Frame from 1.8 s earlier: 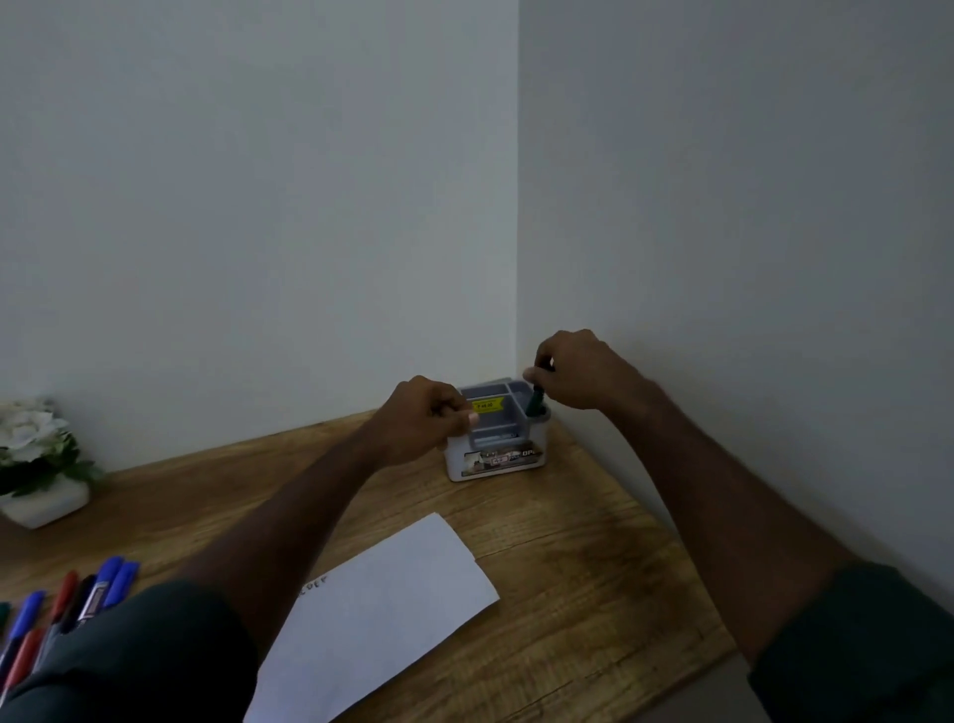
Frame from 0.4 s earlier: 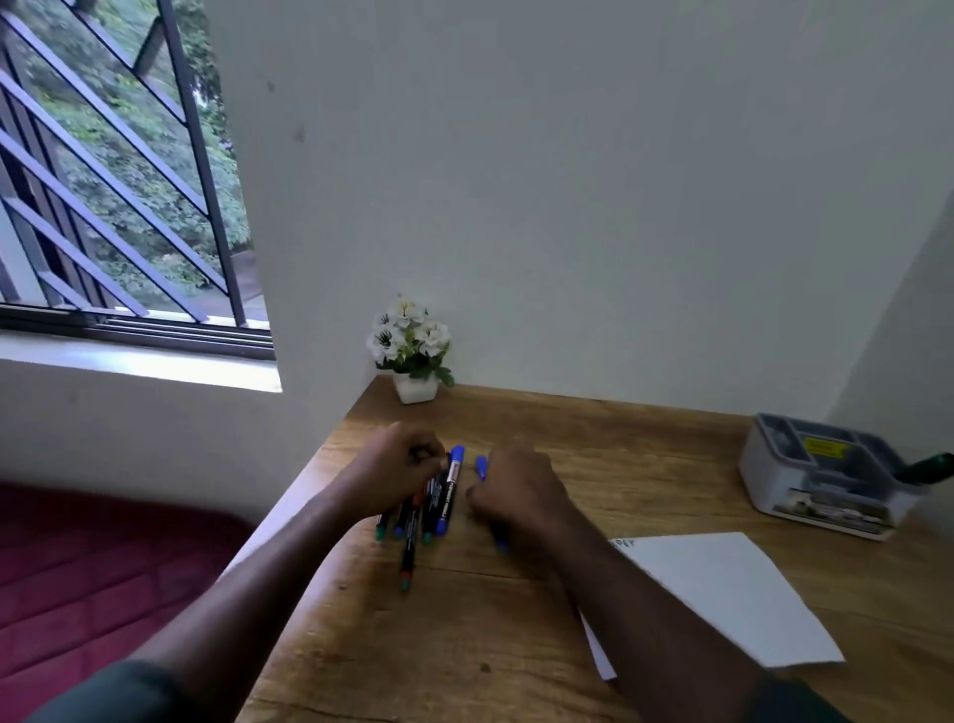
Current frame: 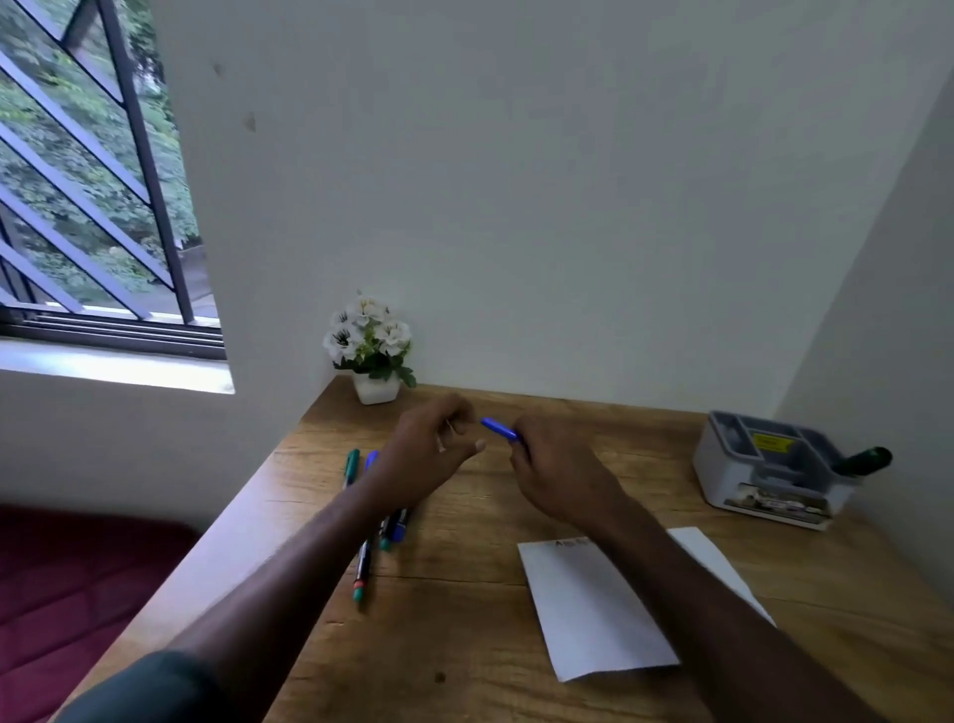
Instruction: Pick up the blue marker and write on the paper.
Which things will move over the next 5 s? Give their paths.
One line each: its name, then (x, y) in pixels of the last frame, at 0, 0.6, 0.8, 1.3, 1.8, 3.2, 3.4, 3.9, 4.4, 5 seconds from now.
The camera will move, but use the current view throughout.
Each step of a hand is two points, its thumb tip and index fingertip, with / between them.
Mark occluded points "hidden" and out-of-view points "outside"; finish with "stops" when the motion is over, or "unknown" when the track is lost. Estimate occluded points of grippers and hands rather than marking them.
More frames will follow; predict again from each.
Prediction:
thin blue marker with teal end: (525, 443) (620, 470) (654, 438) (690, 516) (678, 524) stops
slim blue marker cap: (499, 429) (549, 460) (581, 498) (576, 517) stops
left hand: (481, 445)/(476, 421) (541, 460)/(544, 468) (580, 500)/(575, 501) (593, 534)/(582, 503) (585, 542)/(582, 491) stops
right hand: (511, 440)/(510, 447) (612, 470)/(592, 431) (640, 437)/(622, 405) (645, 477)/(627, 498) (624, 530)/(640, 543) (620, 524)/(645, 542) (621, 524)/(646, 541) (620, 524)/(645, 541) (625, 523)/(650, 539) (627, 523)/(655, 538)

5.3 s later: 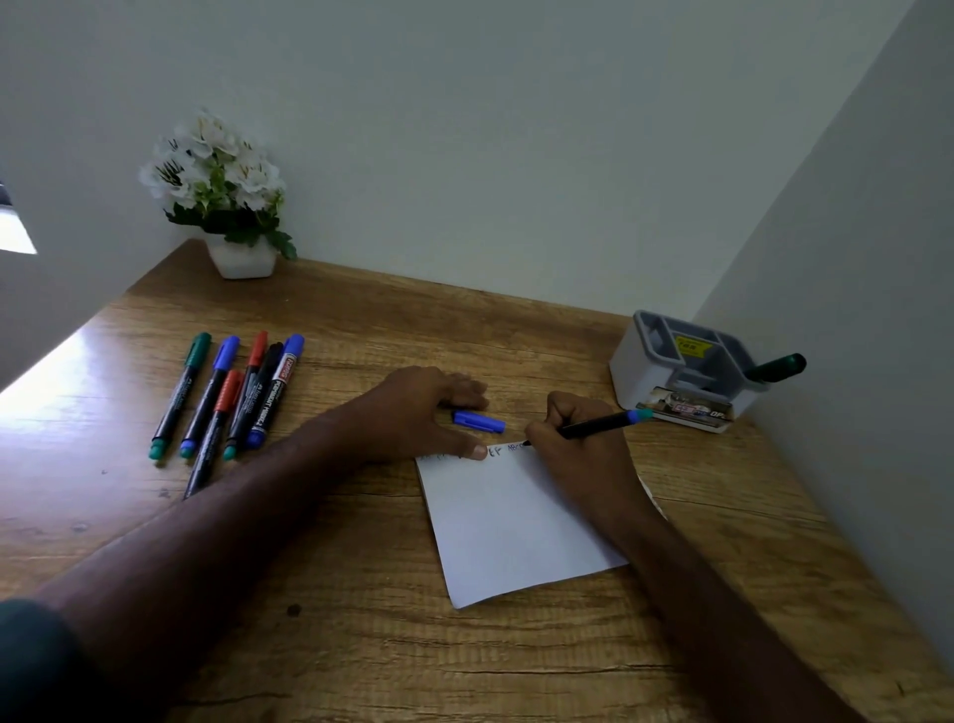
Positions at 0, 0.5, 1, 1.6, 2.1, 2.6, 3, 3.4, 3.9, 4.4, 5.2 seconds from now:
thin blue marker with teal end: (589, 428) (593, 428) (596, 426) (601, 428) (599, 427) (613, 427) (608, 431) (615, 427) (586, 423) (574, 388) (810, 342)
slim blue marker cap: (479, 422) (479, 422) (479, 423) (478, 422) (479, 423) (480, 421) (490, 395) (491, 399) (515, 413) (522, 412) hidden
left hand: (486, 448)/(491, 393) (487, 448)/(492, 392) (487, 448)/(492, 394) (487, 447)/(493, 393) (487, 447)/(492, 394) (480, 427)/(489, 400) (483, 397)/(494, 384) (486, 400)/(501, 389) (506, 412)/(516, 407) (511, 423)/(520, 411) (688, 370)/(688, 357)
right hand: (534, 425)/(562, 441) (537, 426)/(563, 443) (540, 425)/(562, 443) (545, 427)/(569, 447) (544, 427)/(570, 444) (551, 417)/(561, 425) (567, 416)/(564, 428) (576, 411)/(569, 419) (540, 411)/(550, 425) (542, 409)/(543, 396) (819, 334)/(835, 323)

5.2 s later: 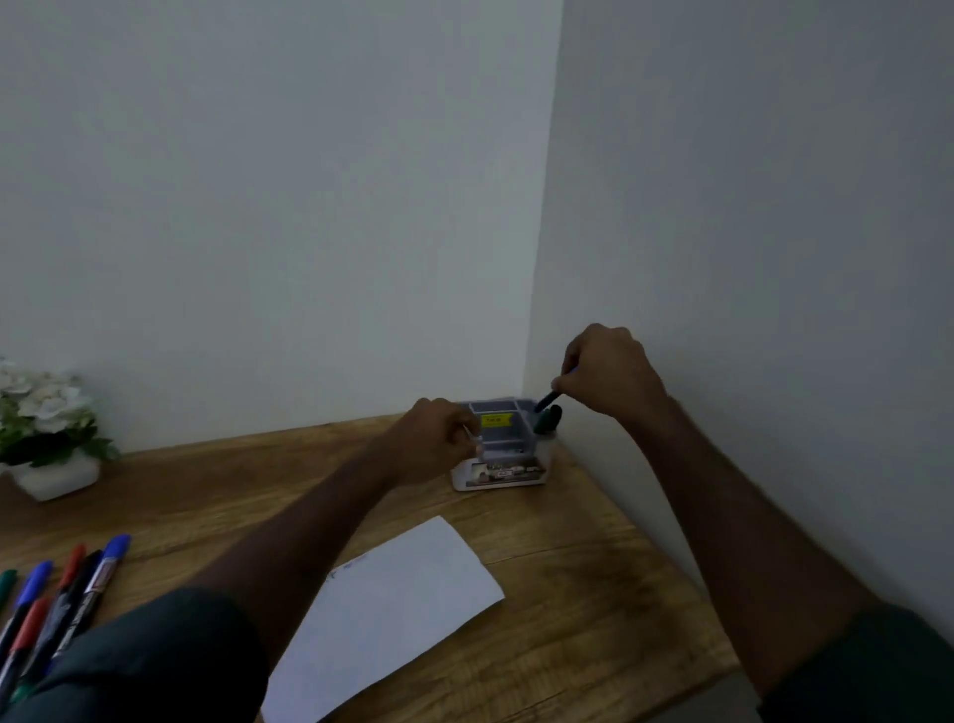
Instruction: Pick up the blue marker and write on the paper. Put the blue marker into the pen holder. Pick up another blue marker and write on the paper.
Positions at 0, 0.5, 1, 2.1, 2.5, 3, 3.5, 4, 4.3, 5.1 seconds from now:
thin blue marker with teal end: (553, 395) (541, 414) stops
thick blue marker with white label: (89, 599) (89, 599) (89, 599) (164, 540) (202, 546) (352, 485) (419, 514) (420, 517) (425, 513) (417, 515)
wide blue marker cap: (116, 547) (116, 547) (116, 547) (154, 520) (199, 525) (288, 526) (340, 530) (337, 547) stops
left hand: (476, 446)/(477, 434) (465, 435)/(465, 429) (339, 464)/(341, 460) (71, 570)/(78, 543) (166, 544)/(189, 517) (269, 533)/(274, 530) (338, 538)/(346, 527) (349, 580)/(357, 518) stops
right hand: (555, 387)/(564, 376) (523, 398)/(545, 394) (363, 431)/(377, 446) (154, 551)/(159, 546) (166, 544)/(172, 507) (347, 471)/(312, 466) (373, 494)/(382, 520) (381, 538)/(385, 536) (388, 535)/(389, 547) (381, 535)/(388, 547)

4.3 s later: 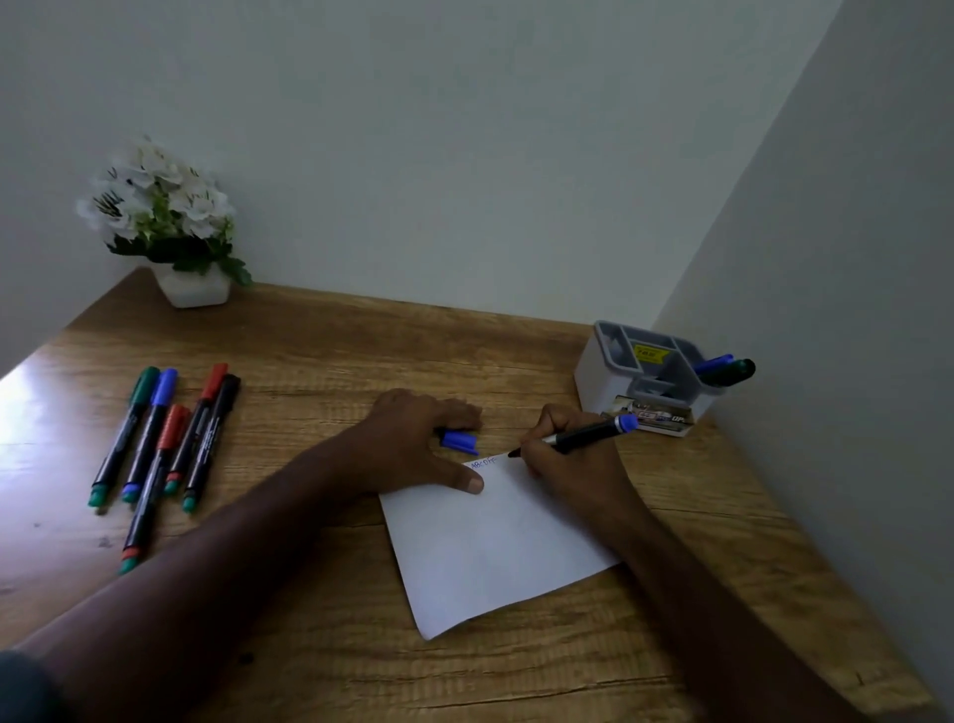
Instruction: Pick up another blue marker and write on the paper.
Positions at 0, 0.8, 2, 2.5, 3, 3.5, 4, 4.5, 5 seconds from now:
right hand: (524, 447)/(529, 460) (517, 444)/(527, 459) (522, 441)/(536, 457) (521, 442)/(531, 456) (525, 439)/(537, 454) (527, 437)/(540, 452) (524, 435)/(539, 451) (533, 433)/(548, 449) (531, 433)/(550, 449)

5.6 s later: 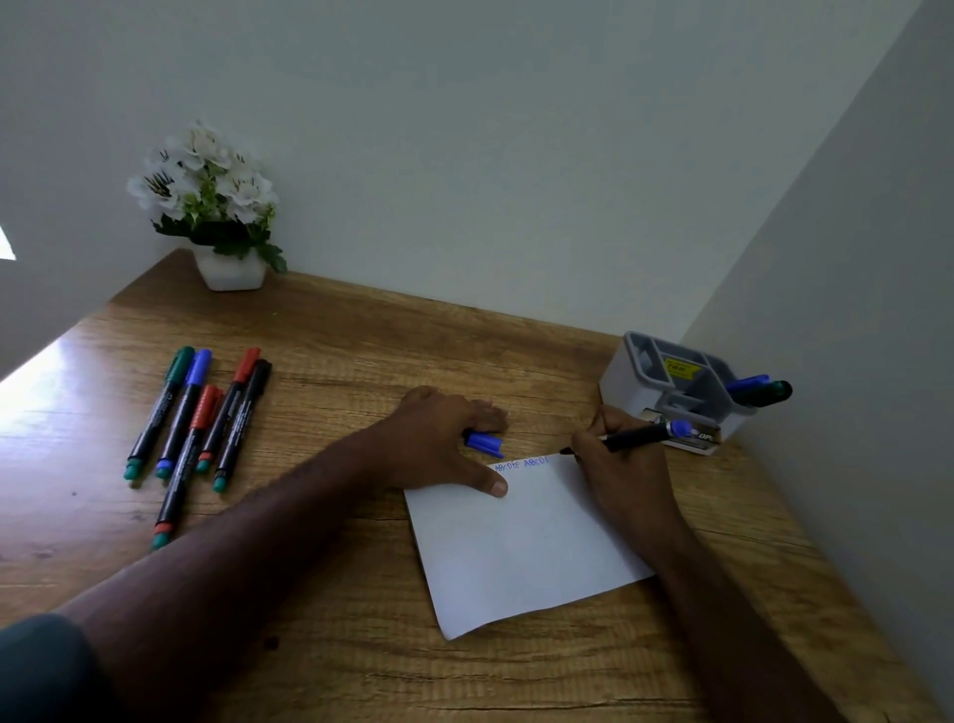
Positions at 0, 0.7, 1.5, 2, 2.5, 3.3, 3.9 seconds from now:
thick blue marker with white label: (628, 440) (610, 443) (623, 451) (610, 442) (593, 446) (606, 441) (615, 424)
wide blue marker cap: (484, 444) (484, 444) (494, 452) (499, 420) (515, 430) (538, 434) (550, 437)
left hand: (510, 480)/(511, 413) (510, 481)/(510, 413) (507, 444)/(504, 400) (496, 426)/(509, 411) (510, 431)/(531, 422) (532, 428)/(544, 446) (542, 431)/(540, 464)
right hand: (575, 433)/(588, 453) (559, 443)/(573, 459) (578, 430)/(575, 443) (577, 428)/(575, 433) (566, 439)/(570, 436) (570, 427)/(578, 439) (578, 416)/(584, 429)

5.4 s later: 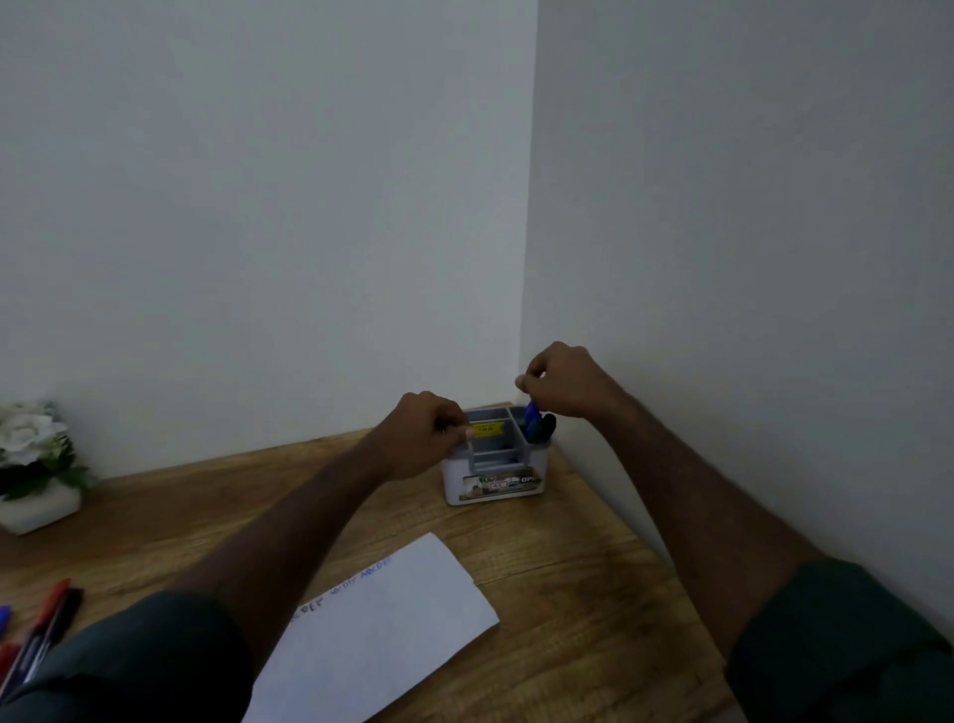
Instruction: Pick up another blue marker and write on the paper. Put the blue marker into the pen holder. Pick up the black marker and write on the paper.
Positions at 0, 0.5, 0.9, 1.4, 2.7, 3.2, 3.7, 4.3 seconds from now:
thin black marker with teal end: (49, 638) (49, 638) (49, 638) (19, 674) (410, 520) (435, 520) (447, 529) (443, 526)
black marker cap: (67, 608) (67, 608) (67, 607) (67, 607) (325, 530) (379, 552) (368, 563) (369, 570)
left hand: (466, 427)/(468, 430) (383, 442)/(389, 442) (150, 554)/(113, 588) outside (304, 538)/(314, 547) (358, 557)/(366, 551) (369, 582)/(383, 537) (374, 581)/(387, 547)
right hand: (523, 380)/(531, 390) (415, 418)/(414, 424) (201, 563)/(205, 569) outside/(28, 663) (411, 518)/(365, 507) (400, 488)/(395, 517) (409, 544)/(410, 553) (409, 539)/(417, 555)

